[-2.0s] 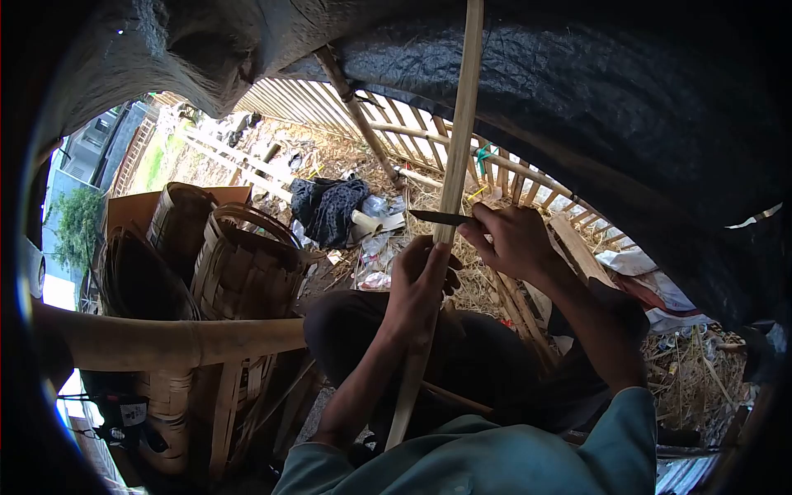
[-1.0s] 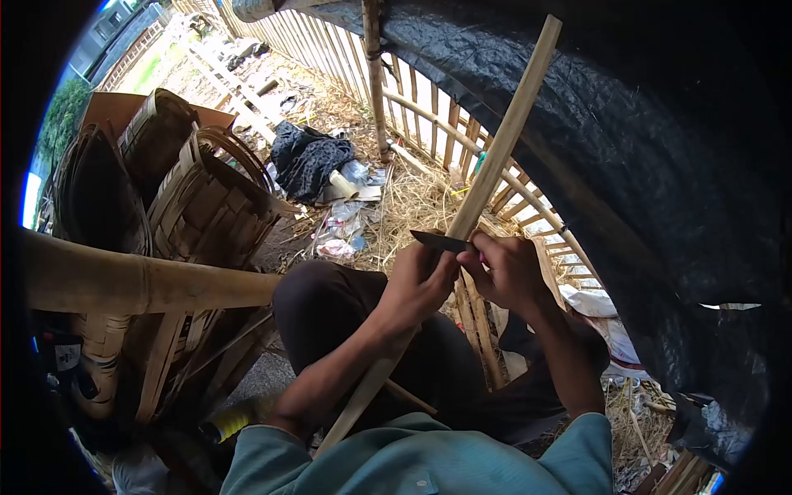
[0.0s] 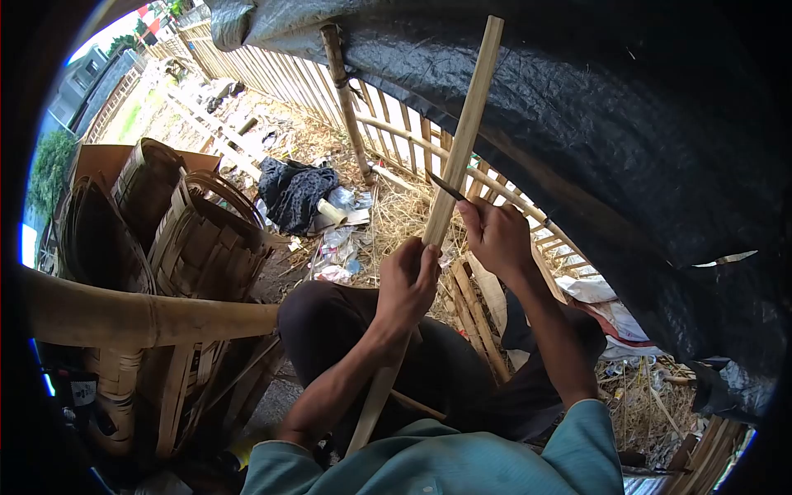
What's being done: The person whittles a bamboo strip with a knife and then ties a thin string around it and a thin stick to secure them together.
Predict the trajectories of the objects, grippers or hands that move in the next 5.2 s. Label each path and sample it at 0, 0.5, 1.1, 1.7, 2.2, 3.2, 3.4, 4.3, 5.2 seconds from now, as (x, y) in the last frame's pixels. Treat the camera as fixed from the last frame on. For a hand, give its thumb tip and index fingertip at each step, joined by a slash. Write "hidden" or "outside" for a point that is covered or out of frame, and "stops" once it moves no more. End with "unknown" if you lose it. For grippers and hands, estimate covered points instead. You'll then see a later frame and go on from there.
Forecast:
long flat bamboo strip: (433, 238) (431, 227) (438, 221) (438, 227) (432, 229) (426, 230) (429, 233) (432, 235) (437, 233)
knife with pink handle: (463, 199) (447, 239) (456, 234) (461, 222) (453, 222) (432, 244) (454, 194) (462, 193) (458, 217)
left hand: (435, 245)/(436, 261) (431, 244)/(427, 269) (432, 252)/(436, 262) (440, 244)/(430, 269) (434, 242)/(426, 268) (430, 243)/(421, 270) (434, 242)/(425, 269) (435, 244)/(427, 272) (442, 248)/(431, 275)
right hand: (459, 204)/(473, 222) (443, 245)/(459, 250) (450, 243)/(472, 246) (452, 223)/(469, 226) (445, 229)/(462, 231) (429, 250)/(445, 240) (451, 194)/(467, 196) (454, 198)/(466, 199) (454, 225)/(469, 223)

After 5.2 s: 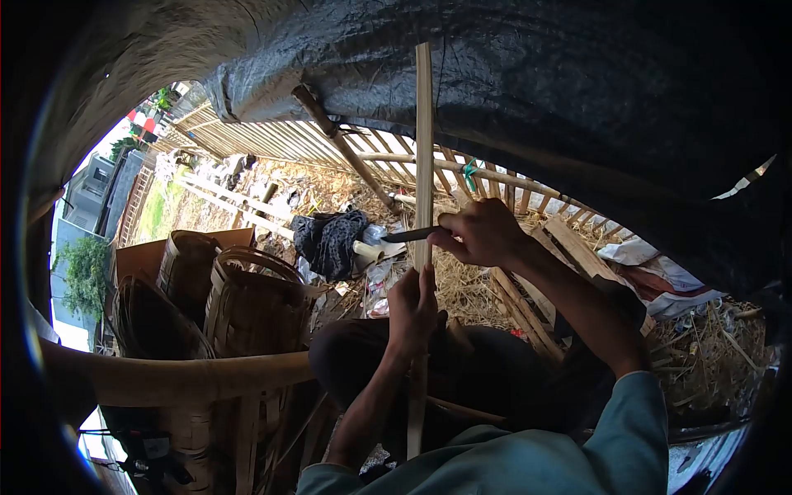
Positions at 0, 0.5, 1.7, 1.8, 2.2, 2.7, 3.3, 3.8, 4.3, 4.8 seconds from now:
long flat bamboo strip: (422, 252) (441, 254) (438, 258) (443, 259) (454, 258) (451, 259) (444, 261) (439, 259) (432, 246) (444, 247)
knife with pink handle: (436, 233) (454, 172) (458, 237) (459, 223) (478, 144) (477, 136) (471, 178) (458, 228) (448, 242) (456, 233)
left hand: (428, 266)/(429, 292) (448, 273)/(443, 300) (442, 274)/(437, 298) (451, 279)/(445, 301) (458, 282)/(452, 304) (457, 281)/(451, 302) (436, 273)/(451, 305) (432, 267)/(442, 278) (428, 234)/(449, 250) (445, 249)/(455, 269)
right hand: (431, 242)/(451, 235) (452, 179)/(461, 176) (447, 247)/(462, 240) (450, 212)/(468, 211) (471, 152)/(482, 160) (472, 137)/(482, 141) (452, 189)/(464, 189) (432, 238)/(444, 238) (448, 259)/(463, 246) (453, 244)/(475, 237)

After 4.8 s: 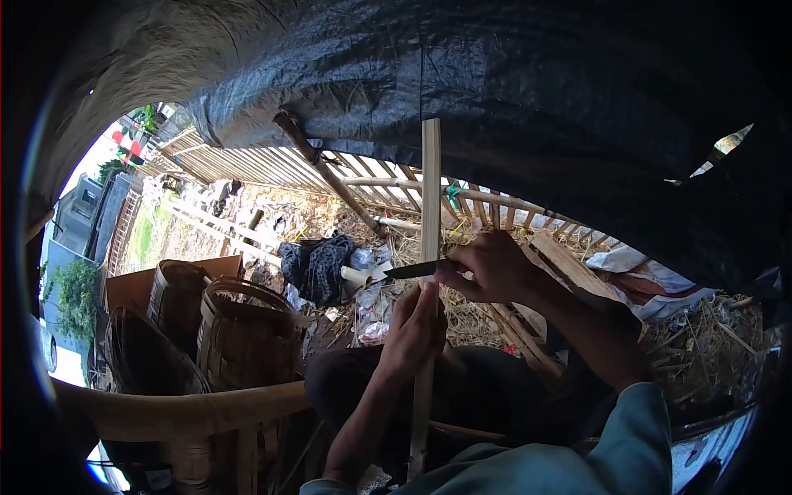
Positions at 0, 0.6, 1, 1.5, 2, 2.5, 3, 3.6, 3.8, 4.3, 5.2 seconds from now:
long flat bamboo strip: (429, 282) (421, 294) (423, 289) (420, 293) (416, 292) (412, 295) (418, 294) (427, 292) (428, 294) (431, 295) (435, 294)
knife with pink handle: (441, 267) (435, 270) (432, 261) (433, 258) (431, 255) (428, 255) (433, 255) (441, 244) (445, 232) (458, 176) (462, 190)
left hand: (430, 285)/(441, 303) (422, 278)/(432, 308) (422, 275)/(431, 307) (417, 280)/(427, 309) (410, 278)/(425, 308) (406, 279)/(418, 309) (411, 284)/(425, 313) (423, 284)/(434, 311) (426, 286)/(436, 314) stops
right hand: (438, 279)/(460, 269) (427, 284)/(446, 273) (424, 275)/(441, 261) (431, 267)/(456, 257) (422, 268)/(451, 258) (423, 266)/(449, 253) (424, 266)/(447, 252) (438, 254)/(457, 248) (445, 241)/(463, 238) (454, 185)/(472, 188) (464, 200)/(471, 194)

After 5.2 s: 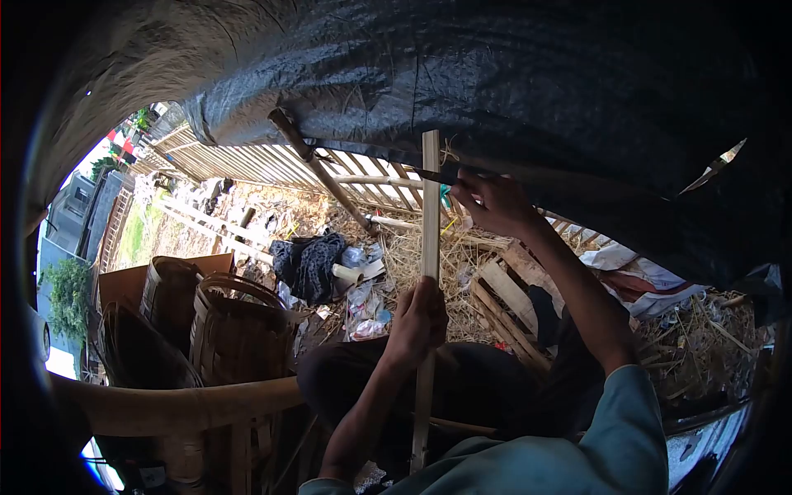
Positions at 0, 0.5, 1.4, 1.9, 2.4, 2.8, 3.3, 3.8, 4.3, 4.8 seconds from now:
long flat bamboo strip: (429, 282) (429, 282) (443, 289) (425, 284) (364, 271) (373, 286) (363, 301) stops
knife with pink handle: (455, 182) (450, 182) (480, 159) (492, 142) (483, 160) (431, 204) (450, 183) (461, 180) (468, 180) (489, 167)
thin string-like bamboo fiber: hidden hidden hidden (504, 134) (469, 149) (415, 197) (406, 205) (412, 202) (422, 202) (445, 194)
left hand: (424, 275)/(434, 302) (424, 276)/(434, 302) (438, 290)/(448, 319) (435, 285)/(437, 299) (390, 213)/(386, 230) (398, 210)/(394, 222) (387, 222)/(384, 236) (389, 225)/(385, 235) (388, 226)/(385, 236) (386, 223)/(385, 227)
right hand: (458, 191)/(464, 186) (454, 188)/(474, 200) (485, 153)/(496, 168) (493, 129)/(496, 164) (457, 175)/(474, 164) (419, 217)/(419, 205) (424, 203)/(428, 195) (432, 190)/(431, 190) (439, 189)/(434, 187) (458, 173)/(458, 174)

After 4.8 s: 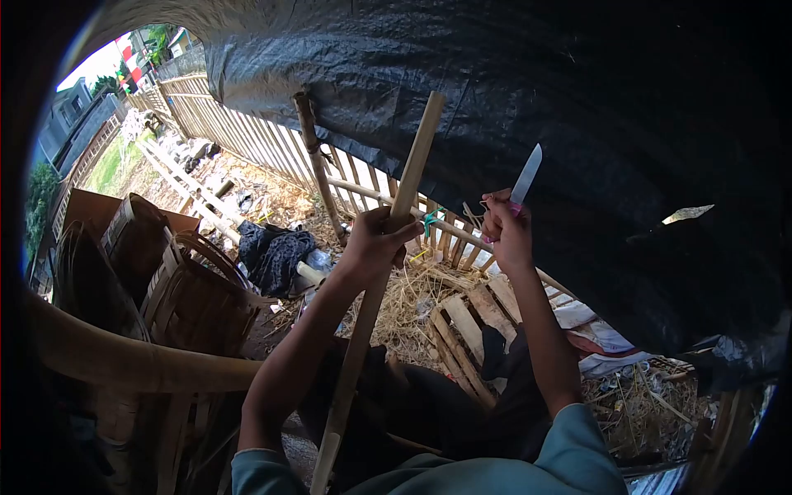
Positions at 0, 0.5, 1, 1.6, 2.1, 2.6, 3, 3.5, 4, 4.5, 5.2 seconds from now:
long flat bamboo strip: (375, 290) (381, 287) (409, 292) (399, 284) (397, 284) (391, 287) (392, 286) (394, 297) (420, 295) (391, 286) (388, 288)
knife with pink handle: (515, 203) (562, 207) (519, 202) (587, 192) (596, 194) (565, 194) (575, 195) (564, 193) (470, 209) (487, 194) (455, 210)
thin string-like bamboo fiber: (471, 215) (526, 214) (475, 215) (511, 202) (514, 200) (490, 215) (494, 221) hidden hidden hidden hidden
left hand: (420, 225)/(413, 229) (422, 232)/(420, 236) (453, 234)/(451, 240) (440, 226)/(439, 235) (441, 224)/(438, 238) (435, 226)/(434, 237) (435, 227)/(434, 236) (429, 225)/(434, 236) (443, 247)/(440, 254) (417, 221)/(419, 240) (416, 220)/(416, 240)
right hand: (487, 201)/(487, 202) (539, 200)/(533, 198) (484, 197)/(483, 196) (573, 179)/(568, 174) (582, 181)/(577, 177) (561, 187)/(558, 183) (549, 189)/(546, 186) (540, 190)/(562, 180) (439, 219)/(452, 217) (499, 185)/(460, 190) (469, 208)/(458, 182)

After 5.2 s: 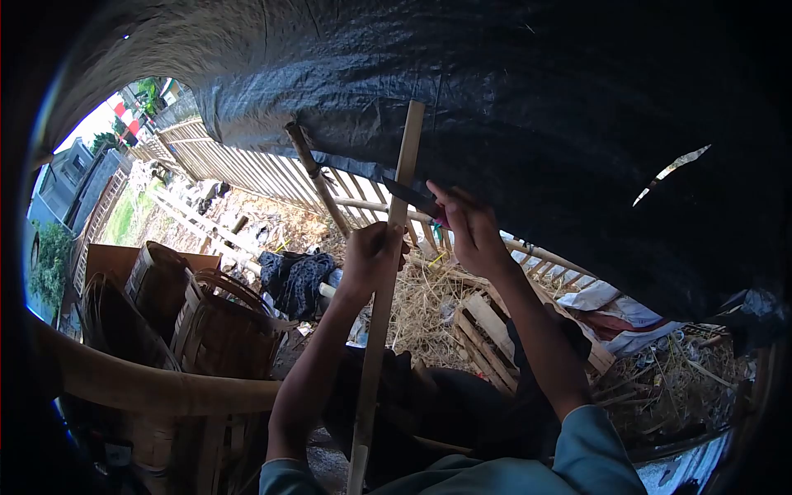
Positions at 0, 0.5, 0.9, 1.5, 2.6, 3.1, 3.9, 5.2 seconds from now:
long flat bamboo strip: (384, 295) (380, 295) (380, 298) (375, 299) (479, 276) (408, 288) (405, 285) (412, 294)
knife with pink handle: (432, 210) (424, 224) (415, 231) (429, 207) (521, 180) (425, 251) (411, 297) (418, 244)
left hand: (399, 227)/(404, 245) (395, 225)/(403, 235) (406, 223)/(399, 210) (371, 205)/(395, 214) (468, 366)/(472, 381) (414, 315)/(423, 317) (406, 308)/(412, 308) (414, 320)/(414, 321)
right hand: (445, 206)/(430, 184) (419, 228)/(425, 210) (406, 236)/(420, 227) (431, 207)/(442, 207) (500, 165)/(502, 175) (425, 261)/(437, 260) (401, 305)/(426, 296) (418, 254)/(436, 255)

